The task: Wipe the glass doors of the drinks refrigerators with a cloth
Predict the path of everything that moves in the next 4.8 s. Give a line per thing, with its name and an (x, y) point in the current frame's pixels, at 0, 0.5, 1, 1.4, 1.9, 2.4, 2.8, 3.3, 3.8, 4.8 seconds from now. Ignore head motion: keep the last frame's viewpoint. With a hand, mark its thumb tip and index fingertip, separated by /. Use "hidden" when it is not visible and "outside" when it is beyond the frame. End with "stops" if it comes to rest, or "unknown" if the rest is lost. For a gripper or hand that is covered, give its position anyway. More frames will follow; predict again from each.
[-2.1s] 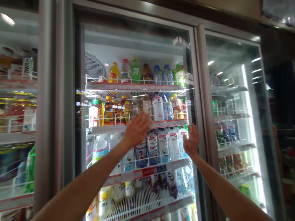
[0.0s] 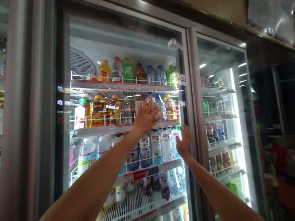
small pale cleaning cloth: (157, 112) (164, 115) (170, 128) (182, 138) (175, 146) (147, 159) (160, 160) (138, 183) (135, 184) (113, 126)
left hand: (156, 120)/(159, 109) (128, 141)/(120, 123) (125, 154)/(120, 138) (124, 155)/(119, 140) (113, 172)/(111, 158) (113, 171)/(111, 158) (113, 172)/(111, 158) (111, 173)/(111, 161) (109, 174)/(109, 162) (76, 178)/(77, 164)
right hand: (178, 136)/(181, 126) (168, 121)/(166, 113) (165, 135)/(164, 125) (173, 147)/(175, 136) (170, 156)/(173, 144) (150, 172)/(146, 160) (157, 173)/(158, 161) (144, 194)/(139, 182) (142, 192)/(134, 184) (114, 141)/(109, 131)

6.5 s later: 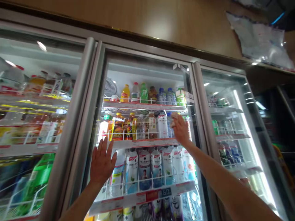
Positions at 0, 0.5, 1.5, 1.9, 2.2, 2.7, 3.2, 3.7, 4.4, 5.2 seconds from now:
small pale cleaning cloth: (174, 118) (190, 124) (151, 147) (155, 154) (172, 145) (147, 179) (137, 212) (125, 195) (186, 160) (177, 167)
left hand: (115, 152)/(112, 141) (115, 152)/(113, 140) (116, 153)/(113, 140) (116, 153)/(113, 140) (116, 156)/(113, 143) (117, 159)/(113, 146) (110, 182)/(111, 166) (100, 189)/(108, 173) (118, 187)/(111, 169) (134, 192)/(131, 177)
right hand: (172, 125)/(170, 117) (184, 129)/(186, 122) (161, 156)/(155, 147) (164, 161)/(159, 151) (171, 156)/(171, 145) (154, 190)/(147, 181) (144, 216)/(134, 209) (134, 200)/(125, 192) (185, 175)/(182, 162) (180, 178)/(175, 168)

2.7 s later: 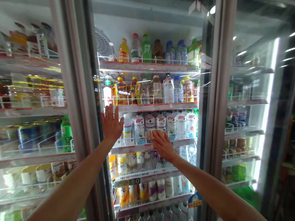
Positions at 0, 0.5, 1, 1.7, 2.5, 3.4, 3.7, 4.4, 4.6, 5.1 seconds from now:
small pale cleaning cloth: (152, 134) (144, 154) (134, 144) (189, 122) (179, 127) (195, 140) (171, 98) (115, 75) (102, 102) (132, 70)
left hand: (123, 119)/(118, 108) (120, 135)/(119, 123) (114, 139)/(118, 128) (127, 138)/(119, 126) (141, 142)/(137, 131) (141, 143)/(138, 132) (136, 143)/(134, 132) (119, 144)/(114, 133) (120, 144)/(115, 133) (120, 116)/(113, 104)
right hand: (158, 142)/(151, 136) (149, 156)/(142, 152) (142, 147)/(133, 142) (186, 133)/(185, 123) (181, 135)/(178, 127) (195, 139)/(198, 129) (171, 112)/(171, 101) (120, 93)/(113, 85) (113, 102)/(103, 97) (135, 83)/(128, 75)

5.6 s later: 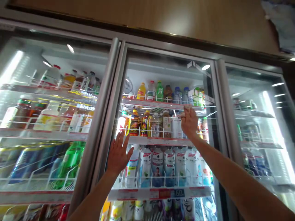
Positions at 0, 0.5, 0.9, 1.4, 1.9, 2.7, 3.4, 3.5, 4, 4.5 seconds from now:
small pale cleaning cloth: (185, 110) (183, 122) (196, 133) (170, 155) (180, 141) (144, 200) outside outside (169, 163) (150, 153)
left hand: (131, 147)/(129, 134) (132, 146)/(129, 134) (133, 147)/(129, 133) (134, 148)/(129, 135) (133, 161)/(130, 147) (128, 182)/(129, 165) (124, 202)/(127, 181) (124, 204)/(127, 183) (130, 206)/(130, 185) (126, 210)/(130, 190)
right hand: (180, 119)/(179, 110) (185, 131)/(184, 123) (194, 142)/(193, 133) (179, 159)/(175, 149) (176, 156)/(174, 145) (154, 205)/(145, 197) outside/(150, 213) outside/(150, 213) (169, 191)/(164, 178) (151, 171)/(146, 162)

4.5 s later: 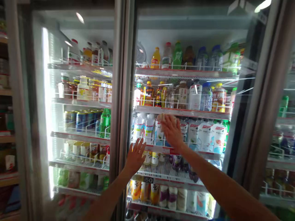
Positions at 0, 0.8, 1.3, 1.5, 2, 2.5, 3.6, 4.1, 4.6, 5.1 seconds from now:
small pale cleaning cloth: (163, 119) (187, 130) (202, 136) (205, 138) (241, 136) hidden (197, 139) (216, 129) (200, 122) (183, 125)
left hand: (144, 153)/(146, 143) (157, 142)/(158, 131) (164, 147)/(165, 133) (164, 147)/(165, 133) (164, 145)/(166, 133) (157, 152)/(160, 142) (144, 149)/(147, 141) (151, 141)/(153, 131) (157, 136)/(158, 126) (162, 125)/(160, 114)

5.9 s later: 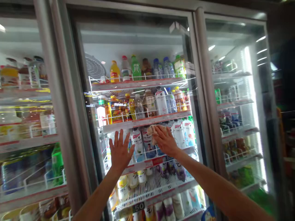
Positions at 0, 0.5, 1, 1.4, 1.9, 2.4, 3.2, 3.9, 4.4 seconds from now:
small pale cleaning cloth: (153, 131) (155, 116) (116, 109) (140, 99) (129, 99) (138, 99) (168, 124) (142, 131) (162, 140)
left hand: (133, 144)/(130, 132) (159, 128)/(156, 116) (129, 111)/(124, 105) (145, 105)/(143, 97) (136, 102)/(132, 94) (143, 106)/(141, 98) (157, 125)/(160, 115) (142, 136)/(140, 127) (153, 145)/(155, 136)
right hand: (162, 133)/(157, 125) (157, 134)/(154, 122) (180, 116)/(181, 105) (183, 112)/(184, 102) (184, 110)/(185, 100) (184, 109)/(184, 100) (185, 109)/(184, 100) (184, 113)/(186, 104) (185, 116)/(187, 108)

